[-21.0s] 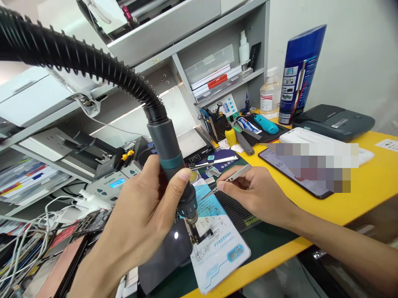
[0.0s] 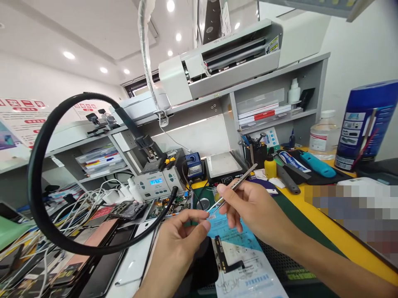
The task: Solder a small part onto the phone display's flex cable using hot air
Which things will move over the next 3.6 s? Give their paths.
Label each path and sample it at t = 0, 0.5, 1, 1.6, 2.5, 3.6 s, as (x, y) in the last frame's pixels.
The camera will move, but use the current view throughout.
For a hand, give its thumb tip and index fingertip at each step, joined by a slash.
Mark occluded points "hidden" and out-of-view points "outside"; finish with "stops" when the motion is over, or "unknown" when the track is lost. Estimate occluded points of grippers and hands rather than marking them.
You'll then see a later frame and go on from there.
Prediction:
black phone display with flex cable: (200, 267) (200, 267) (200, 267) (200, 267) (200, 267) (189, 261)
left hand: (216, 218)/(210, 220) (215, 212)/(210, 228) (211, 213)/(206, 232) (210, 225)/(202, 247) (213, 224)/(209, 242) (190, 281)/(193, 234)
right hand: (216, 183)/(223, 204) (216, 183)/(224, 202) (221, 179)/(226, 197) (222, 177)/(227, 194) stops

